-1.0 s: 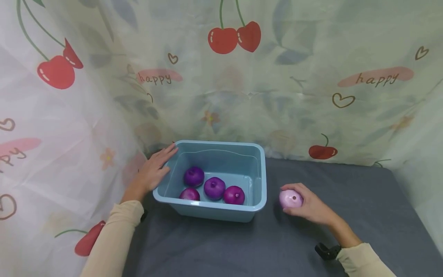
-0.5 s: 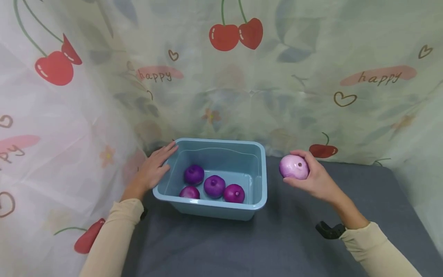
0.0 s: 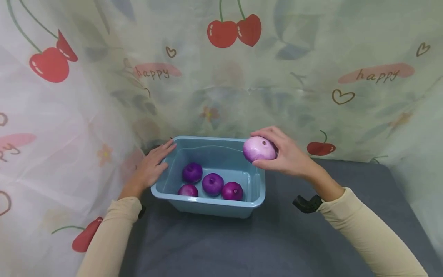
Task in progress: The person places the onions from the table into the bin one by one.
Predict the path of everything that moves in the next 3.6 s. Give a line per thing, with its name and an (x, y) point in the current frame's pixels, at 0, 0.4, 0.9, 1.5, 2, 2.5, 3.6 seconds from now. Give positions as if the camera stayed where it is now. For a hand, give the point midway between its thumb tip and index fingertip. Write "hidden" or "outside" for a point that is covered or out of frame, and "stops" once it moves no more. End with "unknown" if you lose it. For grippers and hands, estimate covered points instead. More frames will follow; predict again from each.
pale purple onion: (259, 149) (228, 144) (200, 147) (189, 155) (198, 161) (199, 162) (210, 171)
right hand: (252, 150) (223, 144) (198, 147) (188, 152) (195, 160) (197, 162) (195, 158)

